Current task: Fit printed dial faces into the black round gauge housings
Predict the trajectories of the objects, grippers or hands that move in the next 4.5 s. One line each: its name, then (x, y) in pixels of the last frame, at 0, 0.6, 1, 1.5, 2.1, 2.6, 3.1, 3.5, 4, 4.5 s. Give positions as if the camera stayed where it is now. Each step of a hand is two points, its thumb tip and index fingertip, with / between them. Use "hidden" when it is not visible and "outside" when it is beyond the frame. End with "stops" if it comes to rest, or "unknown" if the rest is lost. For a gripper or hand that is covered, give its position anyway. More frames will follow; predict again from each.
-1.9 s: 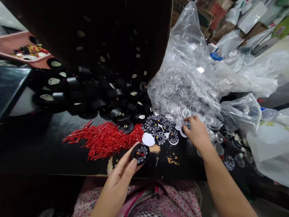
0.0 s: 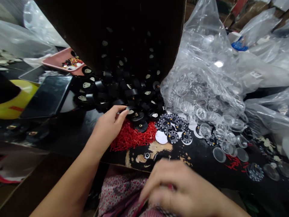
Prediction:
black round gauge housing: (122, 111) (138, 151) (153, 141) (157, 147) (145, 161) (120, 162) (136, 146) (142, 147) (141, 154) (142, 150)
black printed dial face: (173, 137) (171, 136) (167, 142) (160, 148) (139, 156) (119, 163) (134, 146) (142, 149) stops
small red gauge needle: hidden hidden hidden hidden hidden hidden (138, 154) (145, 151) (144, 152) (142, 152)
left hand: (126, 111)/(126, 109) (128, 142)/(140, 141) (146, 138)/(153, 132) (157, 148)/(159, 136) (150, 166)/(153, 153) (119, 160)/(123, 152) (132, 148)/(133, 138) (144, 152)/(144, 145) (144, 158)/(141, 149) (143, 156)/(143, 144)
right hand: (152, 195)/(147, 192) (175, 132)/(176, 136) (170, 138)/(166, 135) (163, 142)/(166, 146) (159, 161)/(156, 157) (141, 150)/(144, 152) (143, 153)/(144, 158) (149, 150)/(151, 157) (148, 156)/(151, 164) (148, 156)/(149, 160)

